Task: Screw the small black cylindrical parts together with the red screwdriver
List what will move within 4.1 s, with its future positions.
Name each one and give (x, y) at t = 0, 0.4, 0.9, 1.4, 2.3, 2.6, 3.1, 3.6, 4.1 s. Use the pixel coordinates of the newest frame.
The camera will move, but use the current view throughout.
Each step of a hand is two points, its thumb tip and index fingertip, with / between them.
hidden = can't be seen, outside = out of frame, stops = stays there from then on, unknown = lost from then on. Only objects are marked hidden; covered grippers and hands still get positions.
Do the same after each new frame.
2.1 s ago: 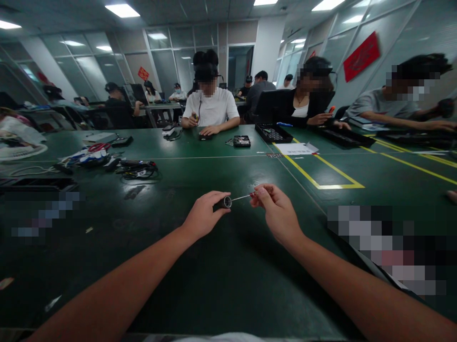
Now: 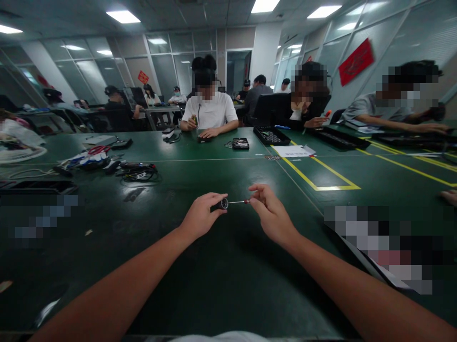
right hand: (252, 196)/(248, 190) (252, 193)/(253, 193) (259, 186)/(256, 192) (255, 186)/(253, 194) (245, 195)/(252, 211) (250, 194)/(245, 203) (252, 196)/(248, 198) (261, 183)/(258, 192) (249, 192)/(247, 200)

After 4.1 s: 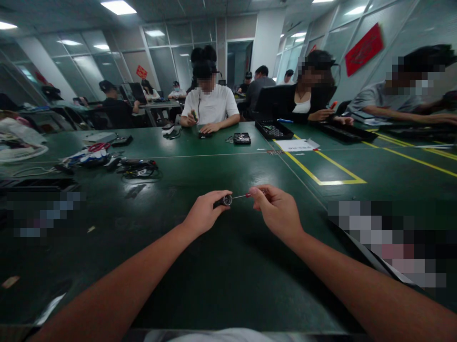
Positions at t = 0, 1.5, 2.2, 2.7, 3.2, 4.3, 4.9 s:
small red screwdriver: (247, 196) (253, 193) (249, 192) (250, 192) (251, 192) (257, 187) (260, 184)
black cylindrical body with silver rim: (223, 201) (225, 203) (222, 201) (223, 202) (223, 201) (217, 193) hidden
small round black insert: (228, 199) (231, 202) (227, 200) (227, 201) (228, 200) (245, 207) (245, 206)
left hand: (228, 207)/(233, 194) (229, 207)/(235, 196) (227, 206)/(231, 194) (227, 206)/(232, 194) (227, 206)/(231, 194) (222, 198)/(224, 185) (247, 212)/(248, 205)
right hand: (250, 188)/(248, 196) (263, 180)/(258, 188) (256, 185)/(253, 188) (258, 183)/(254, 188) (258, 182)/(256, 187) (268, 178)/(265, 183) (273, 177)/(268, 180)

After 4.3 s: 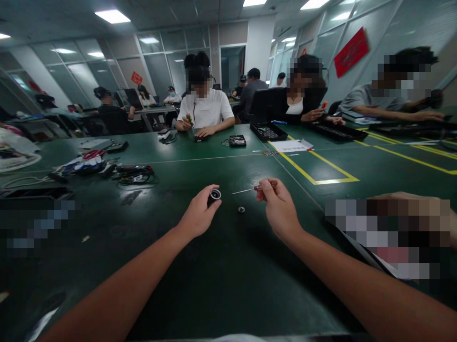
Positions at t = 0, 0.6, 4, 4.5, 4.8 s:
black cylindrical body with silver rim: (214, 197) hidden hidden (70, 228) (156, 185)
left hand: (219, 201)/(219, 188) (244, 214)/(245, 207) unknown

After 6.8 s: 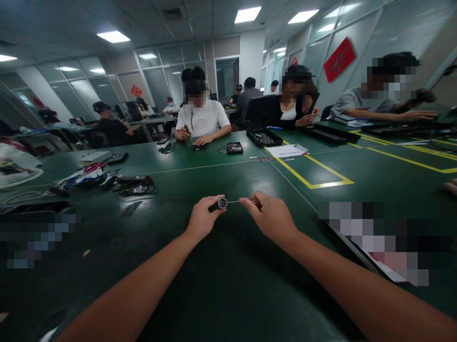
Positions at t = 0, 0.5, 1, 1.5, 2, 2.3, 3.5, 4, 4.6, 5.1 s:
right hand: (241, 199)/(248, 208) (247, 196)/(243, 195) (245, 200)/(240, 203) (245, 201)/(240, 200) (247, 202)/(243, 196) (246, 201)/(240, 195) (258, 187)/(254, 192) (253, 190)/(250, 193) (247, 192)/(248, 200) (242, 198)/(251, 212)

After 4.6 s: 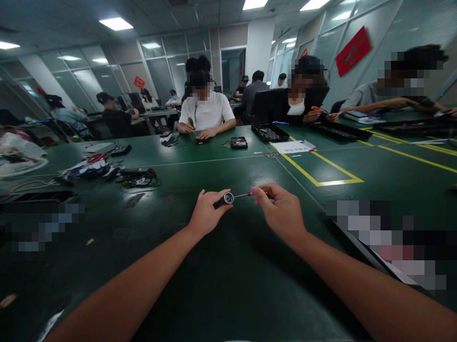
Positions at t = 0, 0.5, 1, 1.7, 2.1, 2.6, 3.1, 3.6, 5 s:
right hand: (253, 187)/(253, 195) (247, 192)/(255, 207) (252, 191)/(247, 197) (256, 190)/(247, 188) (262, 181)/(259, 188) (257, 187)/(254, 190) (251, 192)/(248, 191) (253, 192)/(250, 191) (251, 193)/(248, 195)

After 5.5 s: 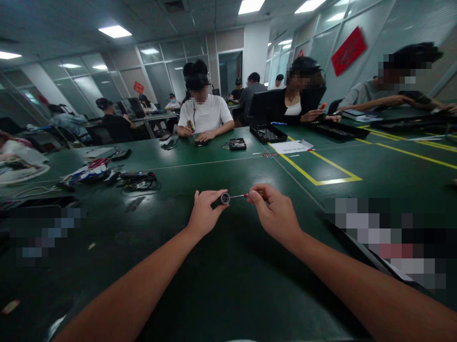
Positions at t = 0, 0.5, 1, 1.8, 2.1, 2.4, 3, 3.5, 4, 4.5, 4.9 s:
right hand: (252, 192)/(248, 193) (253, 190)/(250, 192) (260, 181)/(257, 187) (258, 186)/(252, 190) (258, 184)/(255, 189) (258, 183)/(255, 188) (259, 184)/(254, 186) (255, 190)/(253, 189) (259, 183)/(257, 189) (250, 191)/(246, 193) (249, 193)/(245, 194)

